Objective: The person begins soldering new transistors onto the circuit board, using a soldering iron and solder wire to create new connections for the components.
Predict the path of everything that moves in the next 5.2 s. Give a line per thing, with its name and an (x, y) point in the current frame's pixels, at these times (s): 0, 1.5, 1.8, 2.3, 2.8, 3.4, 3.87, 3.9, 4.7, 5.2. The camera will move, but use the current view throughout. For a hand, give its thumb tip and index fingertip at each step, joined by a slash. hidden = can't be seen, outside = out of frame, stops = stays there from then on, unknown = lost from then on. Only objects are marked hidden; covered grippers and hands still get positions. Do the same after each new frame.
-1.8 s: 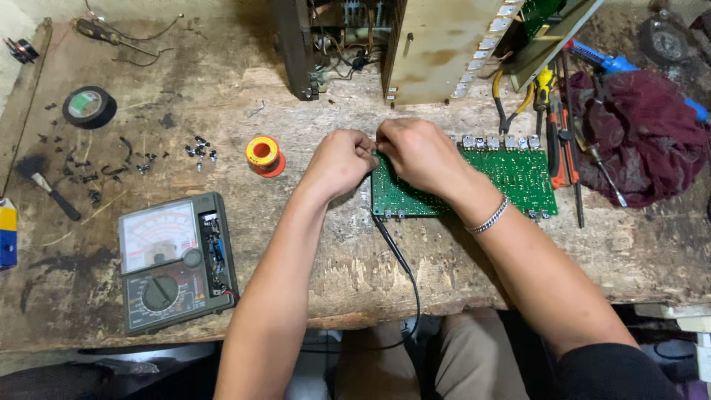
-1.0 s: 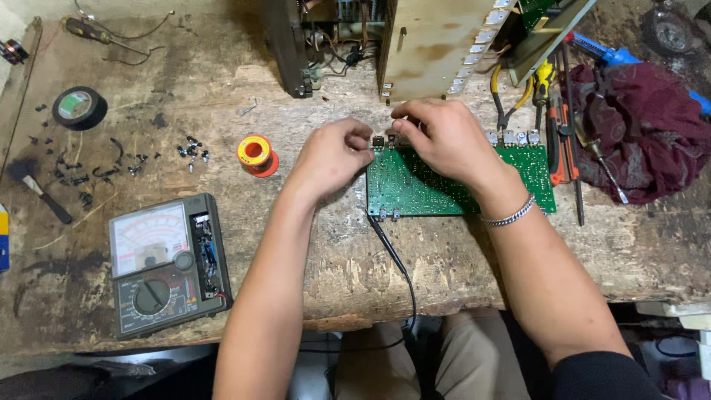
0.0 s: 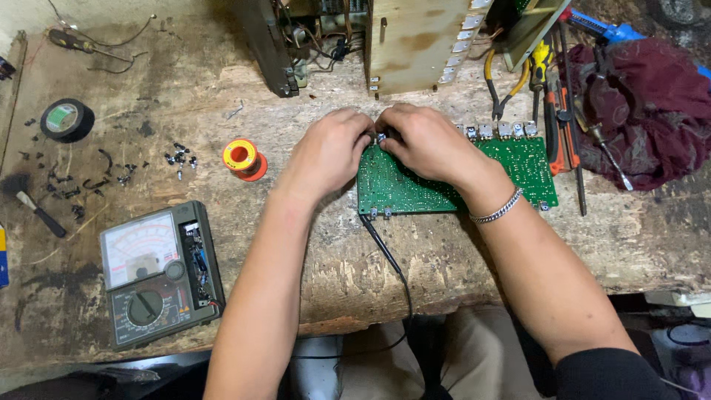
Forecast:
green circuit board: (455, 176) (450, 176) (453, 177) (454, 178) (450, 169) (442, 184) (411, 214) (427, 221) (412, 213) (409, 219)
left hand: (367, 139)/(370, 134) (367, 170)/(358, 161) (367, 171)/(363, 162) (370, 171)/(363, 160) (368, 147)/(372, 119) (412, 272)/(411, 260) (460, 316)/(474, 313) (458, 311)/(474, 312) (432, 303)/(443, 297) (426, 311)/(428, 297)
right hand: (386, 140)/(382, 133) (378, 131)/(383, 139) (373, 140)/(375, 137) (376, 142)/(378, 138) (573, 122)/(583, 93) (507, 140)/(493, 125) (447, 128)/(435, 112) (454, 125)/(447, 108) (448, 292)/(440, 286) (444, 301)/(440, 295)

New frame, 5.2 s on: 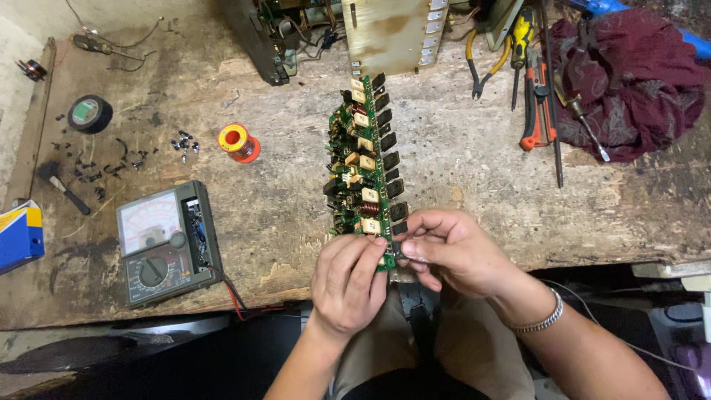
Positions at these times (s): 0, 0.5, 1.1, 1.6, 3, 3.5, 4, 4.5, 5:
green circuit board: (363, 172) (345, 176) (346, 178) (347, 178) (347, 176) (350, 179) stops
black power transistor: (400, 249) (372, 258) (377, 260) (377, 260) (378, 258) (382, 260) (387, 260) (384, 259) (389, 256)
left hand: (379, 254)/(379, 240) (345, 260)/(354, 244) (351, 258)/(361, 247) (354, 259)/(362, 246) (348, 258)/(361, 250) (362, 258)/(368, 251) (369, 260)/(375, 253) (368, 261)/(371, 254) (369, 261)/(377, 251)
right hand: (403, 250)/(402, 247) (376, 257)/(384, 253) (381, 258)/(384, 258) (379, 263)/(380, 259) (380, 259)/(389, 257) (387, 259)/(391, 256) (388, 260)/(394, 257) (385, 261)/(398, 260) (389, 255)/(406, 257)

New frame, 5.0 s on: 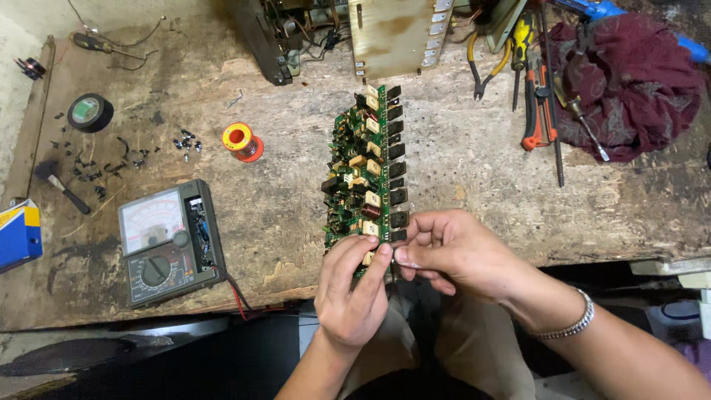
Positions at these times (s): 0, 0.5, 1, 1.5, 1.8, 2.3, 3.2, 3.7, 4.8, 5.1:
green circuit board: (362, 179) (366, 180) (367, 181) (373, 184) (373, 175) (373, 172) (372, 157) stops
black power transistor: (396, 254) (408, 252) (405, 255) (416, 253) (414, 240) (414, 238) (412, 224) (414, 226) (407, 226) (407, 227)
left hand: (377, 258)/(386, 248) (378, 255)/(387, 246) (384, 257)/(392, 248) (398, 263)/(406, 248) (405, 242)/(411, 234) (406, 234)/(411, 233) (389, 219)/(406, 205) (407, 241)/(406, 217) stops
right hand: (395, 253)/(413, 255) (407, 254)/(414, 260) (403, 257)/(416, 264) (409, 254)/(430, 261) (415, 242)/(419, 246) (413, 239)/(416, 242) (424, 232)/(420, 223) (420, 235)/(422, 224) (414, 233)/(421, 232) (414, 233)/(423, 234)

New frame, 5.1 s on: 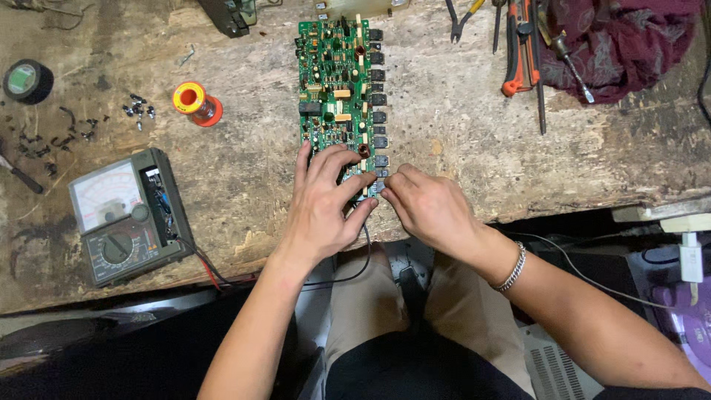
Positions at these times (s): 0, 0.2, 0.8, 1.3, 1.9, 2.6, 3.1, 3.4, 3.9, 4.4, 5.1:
orange and yellow solder spool: (197, 103) (197, 103) (197, 103) (197, 103) (197, 103) (197, 103) (197, 103) (197, 103) (207, 98) (296, 139) (412, 268)
orange-handled soldering iron: hidden hidden hidden hidden hidden hidden hidden hidden outside outside (442, 212)
left hand: (374, 199)/(374, 180) (373, 200)/(373, 179) (374, 197)/(373, 176) (375, 198)/(372, 174) (377, 199)/(367, 172) (377, 196)/(368, 176) (348, 194)/(330, 160) (267, 145)/(244, 124) (216, 97)/(185, 73) (316, 153)/(277, 121) (420, 268)/(420, 253)
right hand: (386, 194)/(395, 194) (386, 192)/(394, 191) (388, 189)/(391, 189) (386, 189)/(387, 183) (390, 187)/(383, 174) (383, 189)/(381, 181) (569, 77)/(556, 85) outside outside (710, 95)/(683, 55) (445, 252)/(446, 244)

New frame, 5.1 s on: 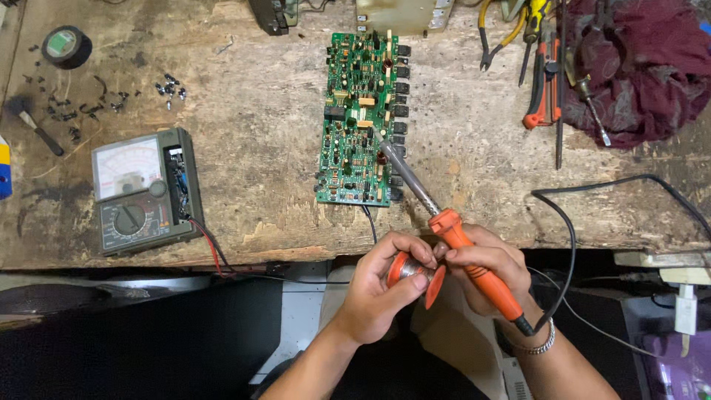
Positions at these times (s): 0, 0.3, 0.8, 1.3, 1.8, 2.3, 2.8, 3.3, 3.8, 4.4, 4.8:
green circuit board: (359, 119) (359, 119) (359, 119) (359, 119) (364, 119) (337, 131) (311, 100) (321, 103) stops
orange and yellow solder spool: (414, 277) (412, 270) (388, 258) (362, 224) (365, 202) (341, 216) (331, 176) (337, 178) (334, 169) (337, 158) (343, 157)
orange-handled soldering iron: (450, 227) (446, 222) (460, 206) (469, 249) (517, 214) (528, 215) (529, 213) (492, 204) (456, 203) (448, 207) (445, 206)
black power transistor: (397, 194) (397, 194) (397, 194) (397, 194) (397, 194) (378, 200) (366, 162) (378, 160) stops
left hand: (423, 277)/(424, 263) (420, 262)/(423, 253) (409, 242)/(406, 247) (378, 207)/(368, 203) (392, 201)/(367, 183) (373, 205)/(345, 190) (366, 173)/(337, 162) (362, 168)/(344, 145) (346, 166)/(344, 163) (346, 155)/(341, 154) (350, 159)/(347, 156)
right hand: (448, 265)/(450, 257) (442, 258)/(445, 252) (453, 261)/(456, 233) (495, 279)/(487, 253) (527, 262)/(521, 226) (539, 262)/(535, 227) (541, 262)/(538, 226) (502, 249)/(495, 217) (480, 228)/(472, 204) (474, 223)/(463, 203) (472, 223)/(461, 202)

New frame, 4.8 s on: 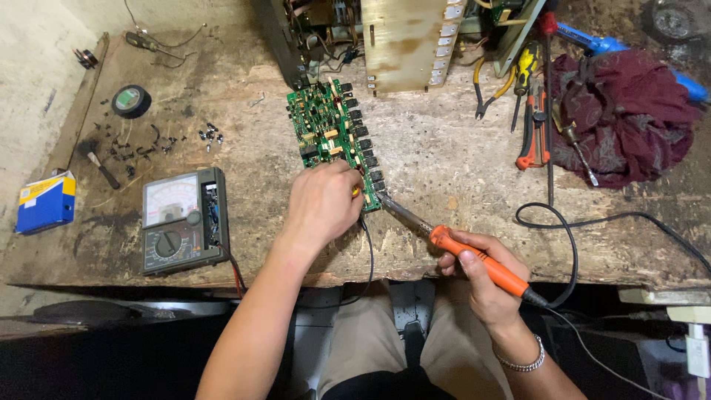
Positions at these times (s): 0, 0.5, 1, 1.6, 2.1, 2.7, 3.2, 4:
green circuit board: (336, 147) (336, 147) (336, 147) (334, 151) (312, 161) (280, 162) (274, 166) (431, 152)
orange and yellow solder spool: (355, 192) (315, 178) (272, 163) (252, 177) stops
orange-handled soldering iron: (442, 237) (442, 236) (467, 230) (482, 227) (491, 228) (426, 209) (508, 207) (492, 204)
black power transistor: (382, 196) (382, 196) (382, 196) (383, 196) (347, 211) (292, 227) (274, 244) (357, 177)
left hand: (359, 194)/(357, 192) (364, 198)/(361, 190) (290, 154)/(283, 156) (366, 220)/(374, 218) (332, 219)/(331, 226) (264, 217)/(277, 228) (256, 201)/(246, 220) (360, 143)/(351, 157)
right hand: (466, 252)/(456, 234) (463, 252)/(454, 234) (493, 253)/(485, 233) (513, 253)/(503, 230) (522, 259)/(515, 231) (458, 233)/(450, 207) (548, 240)/(536, 209) (517, 237)/(513, 208)

